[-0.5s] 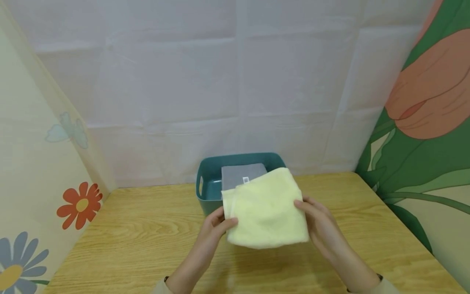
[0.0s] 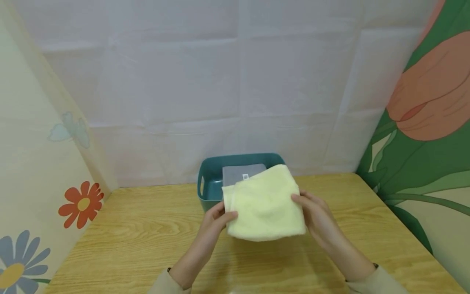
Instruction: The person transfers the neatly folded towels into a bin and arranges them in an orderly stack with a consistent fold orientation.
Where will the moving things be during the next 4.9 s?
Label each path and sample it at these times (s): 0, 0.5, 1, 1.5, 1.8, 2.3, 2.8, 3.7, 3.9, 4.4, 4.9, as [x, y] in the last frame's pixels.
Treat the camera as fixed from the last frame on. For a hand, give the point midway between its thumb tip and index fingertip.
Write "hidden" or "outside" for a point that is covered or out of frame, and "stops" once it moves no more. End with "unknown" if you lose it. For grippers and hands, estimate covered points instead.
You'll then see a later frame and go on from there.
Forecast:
folded yellow towel: [264, 205] [263, 201] [262, 197] [260, 192] [258, 188] [255, 182] [253, 174] [250, 174] [250, 175] [251, 179] [250, 181]
left hand: [240, 206] [241, 201] [241, 197] [240, 192] [238, 187] [236, 182] [235, 176] [234, 173] [234, 175] [232, 176] [229, 177]
right hand: [294, 194] [293, 189] [292, 183] [288, 178] [286, 173] [283, 168] [281, 164] [277, 166] [276, 167] [275, 169] [279, 167]

